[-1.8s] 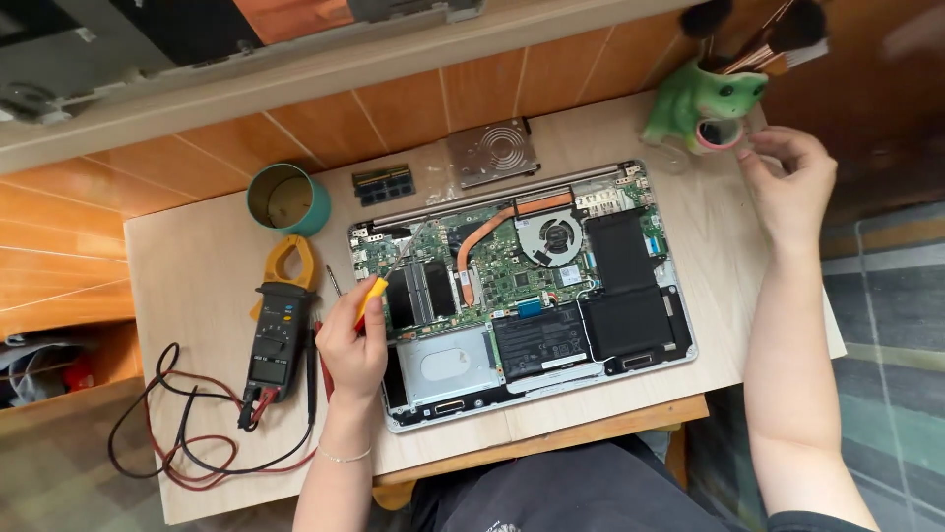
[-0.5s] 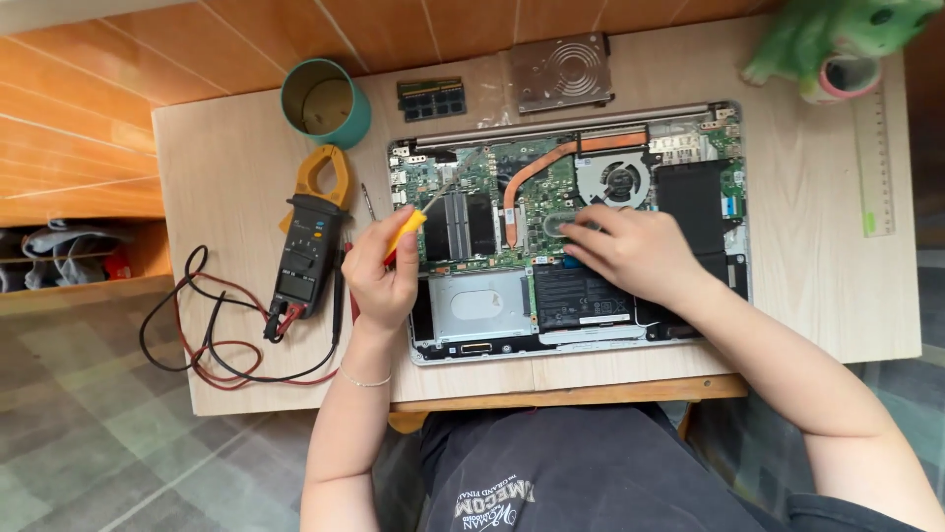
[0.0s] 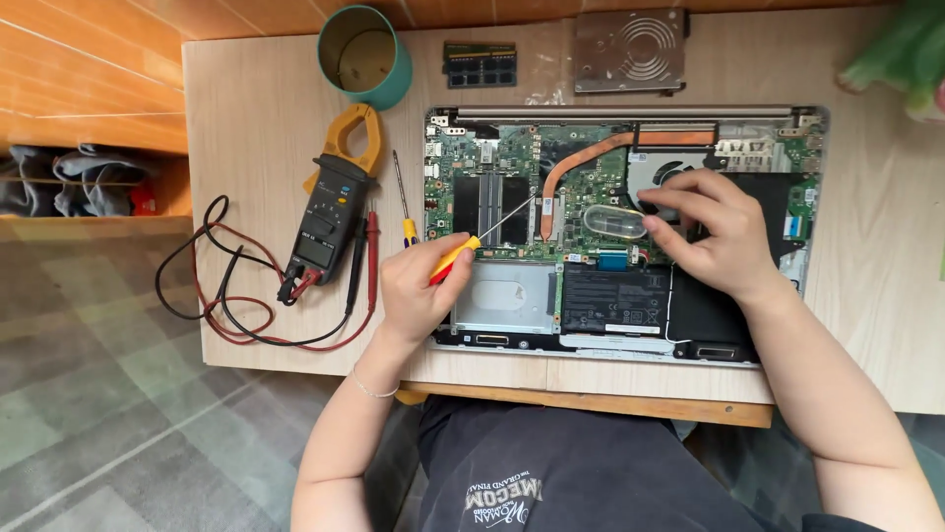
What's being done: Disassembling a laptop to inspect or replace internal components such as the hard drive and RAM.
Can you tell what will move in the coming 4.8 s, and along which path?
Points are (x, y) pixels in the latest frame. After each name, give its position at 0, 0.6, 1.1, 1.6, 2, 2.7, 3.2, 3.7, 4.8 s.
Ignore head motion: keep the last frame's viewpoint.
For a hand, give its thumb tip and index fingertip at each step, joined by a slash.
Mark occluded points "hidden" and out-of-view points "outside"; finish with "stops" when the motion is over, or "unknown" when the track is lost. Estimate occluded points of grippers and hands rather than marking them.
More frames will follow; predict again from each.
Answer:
yellow and red screwdriver: (474, 242) (456, 214) (437, 208) (449, 247) (462, 251) (482, 215) (467, 237) (462, 280) (405, 154)
small clear oval plastic container: (616, 222) (612, 223) (615, 227) (631, 216) (655, 195) (676, 177) (674, 176) (672, 178) (627, 215)
left hand: (471, 251)/(464, 237) (452, 228)/(441, 209) (431, 215)/(421, 207) (430, 238)/(420, 244) (450, 239)/(437, 249) (473, 220)/(469, 212) (452, 243)/(446, 233) (446, 280)/(444, 276) (394, 168)/(386, 165)
right hand: (649, 222)/(646, 195) (626, 252)/(632, 209) (631, 249)/(636, 211) (645, 236)/(651, 200) (663, 214)/(675, 185) (680, 197)/(696, 174) (679, 195)/(696, 172) (678, 196)/(694, 176) (646, 233)/(647, 194)

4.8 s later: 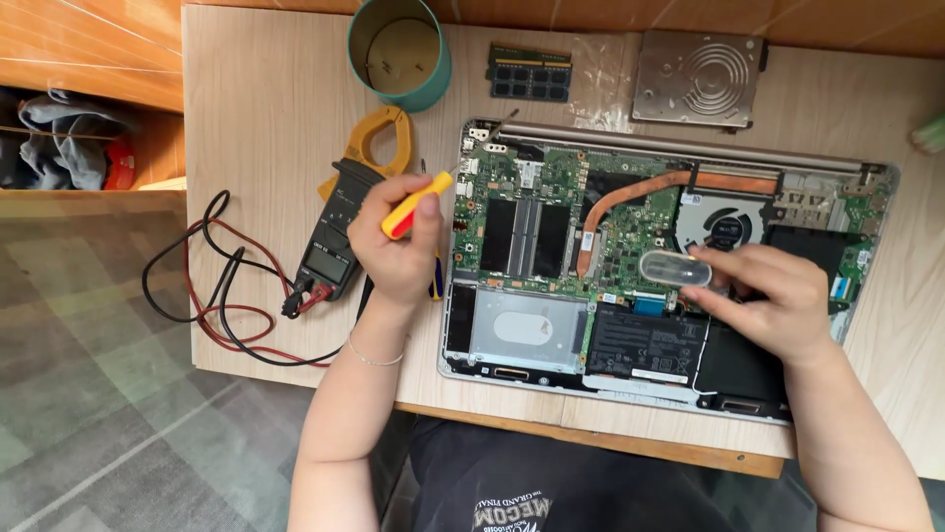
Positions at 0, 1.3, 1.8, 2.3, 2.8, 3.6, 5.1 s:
yellow and red screwdriver: (444, 180) (511, 202) (566, 270) (535, 244) (510, 230) (511, 296) hidden
small clear oval plastic container: (675, 269) (659, 258) (660, 253) (675, 247) (735, 208) stops
left hand: (432, 196)/(422, 188) (506, 224)/(493, 203) (554, 288)/(551, 263) (515, 249)/(514, 234) (488, 237)/(489, 222) (498, 316)/(508, 290) (571, 370)/(567, 351)
right hand: (689, 288)/(698, 248) (672, 279)/(684, 243) (674, 276)/(685, 243) (688, 273)/(703, 236) (743, 235)/(766, 194) (604, 300)/(582, 271) (603, 311)/(581, 277)

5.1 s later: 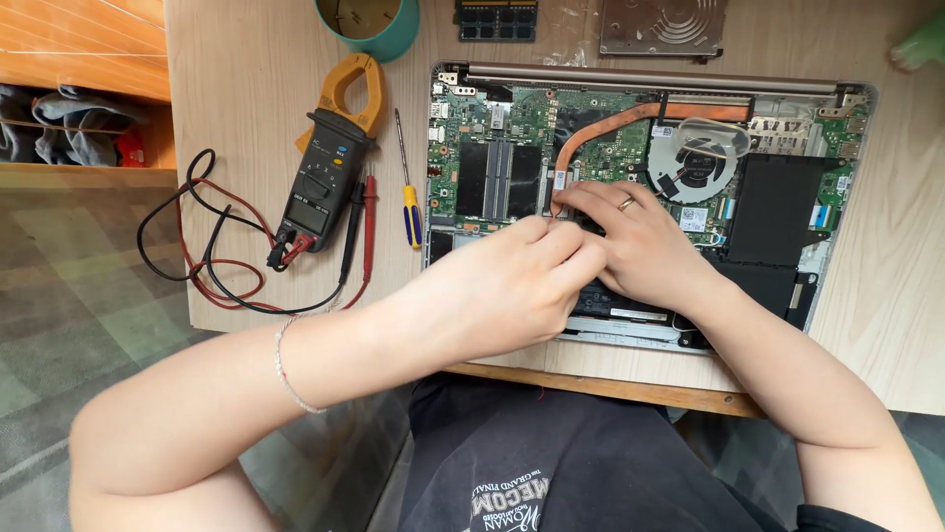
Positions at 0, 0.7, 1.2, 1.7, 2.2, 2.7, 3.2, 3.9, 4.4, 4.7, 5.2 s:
left hand: (545, 297)/(542, 279) (572, 268)/(561, 269) (555, 231)/(546, 224) (546, 243)/(539, 250) (548, 248)/(540, 250) (565, 256)/(570, 223) (555, 256)/(546, 240) (557, 277)/(555, 255) (525, 255)/(523, 238) (528, 256)/(529, 234) (515, 245)/(516, 220)

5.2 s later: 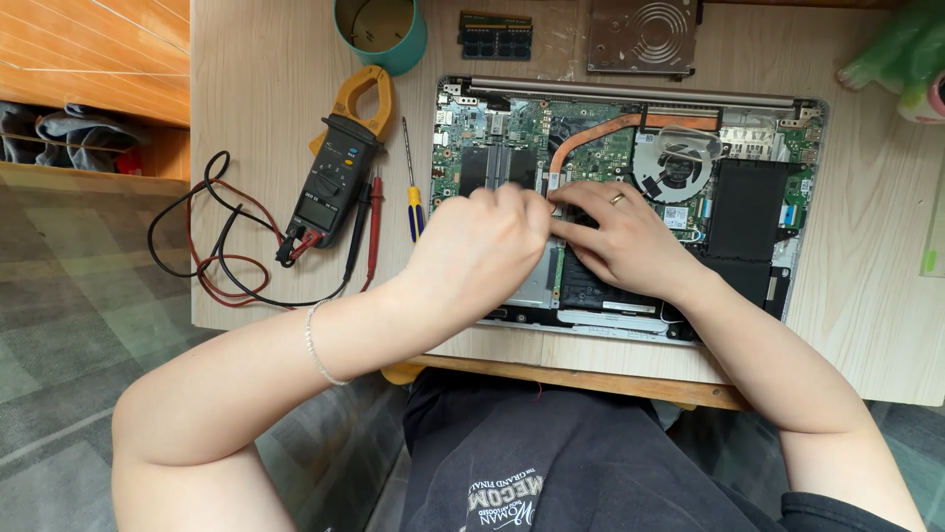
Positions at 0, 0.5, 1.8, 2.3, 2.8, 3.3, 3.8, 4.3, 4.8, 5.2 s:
yellow and red screwdriver: hidden hidden (458, 243) (465, 238) (537, 235) hidden hidden hidden (473, 237) (456, 242)
left hand: (512, 232)/(513, 209) (534, 240)/(488, 241) (449, 267)/(467, 239) (448, 265)/(469, 235) (536, 270)/(532, 245) (536, 225)/(532, 209) (538, 254)/(551, 212) (501, 259)/(510, 233) (470, 227)/(460, 228) (453, 253)/(448, 240)

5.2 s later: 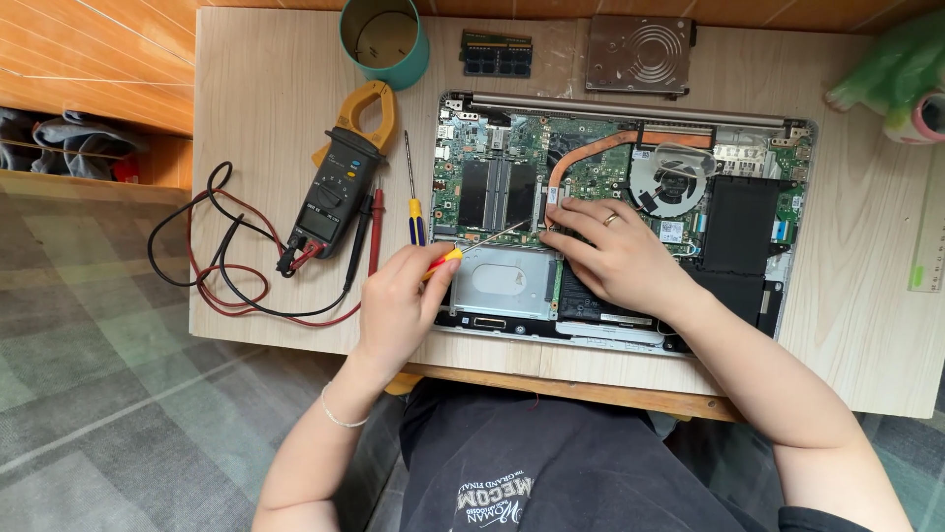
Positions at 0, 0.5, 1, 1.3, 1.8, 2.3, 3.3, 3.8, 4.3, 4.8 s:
yellow and red screwdriver: (458, 253) (462, 263) (462, 263) (463, 264) (489, 247) (604, 167) (473, 194) (492, 170) hidden hidden
left hand: (454, 264)/(449, 250) (460, 273)/(456, 253) (459, 272)/(457, 254) (460, 273)/(458, 255) (483, 256)/(483, 238) (600, 176)/(599, 164) (463, 208)/(470, 188) (482, 191)/(494, 167) (519, 212)/(526, 183) (573, 180)/(565, 163)
right hand: (570, 259)/(546, 234) (565, 254)/(541, 221) (567, 254)/(541, 221) (566, 253)/(540, 221) (553, 267)/(549, 222) stops

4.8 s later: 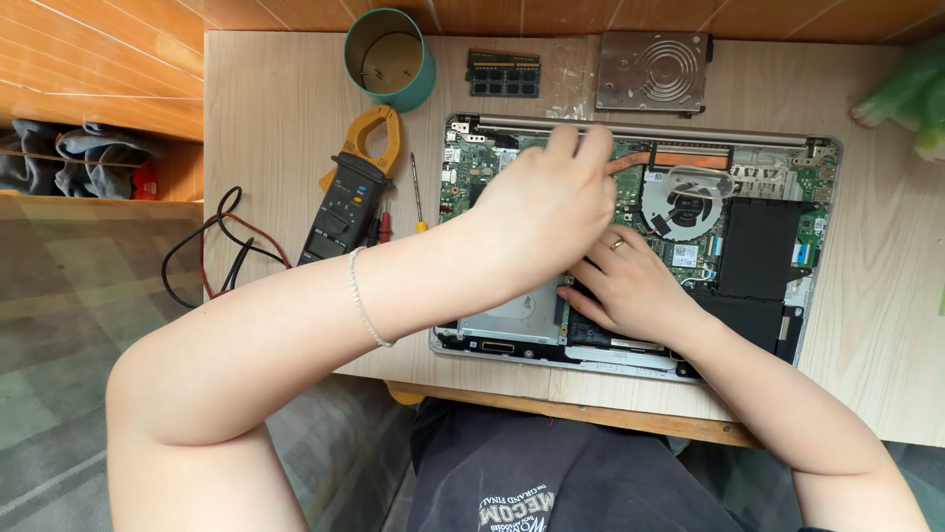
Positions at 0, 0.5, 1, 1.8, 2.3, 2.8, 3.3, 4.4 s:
left hand: (585, 205)/(577, 187) (561, 192)/(558, 181) (577, 197)/(570, 193) (566, 198)/(562, 186) (571, 190)/(578, 165) (569, 193)/(579, 176) (566, 179)/(555, 175) (547, 176)/(511, 179)
right hand: (566, 294)/(566, 263) (566, 294)/(559, 256) (568, 293)/(557, 253) (579, 283)/(564, 240) stops

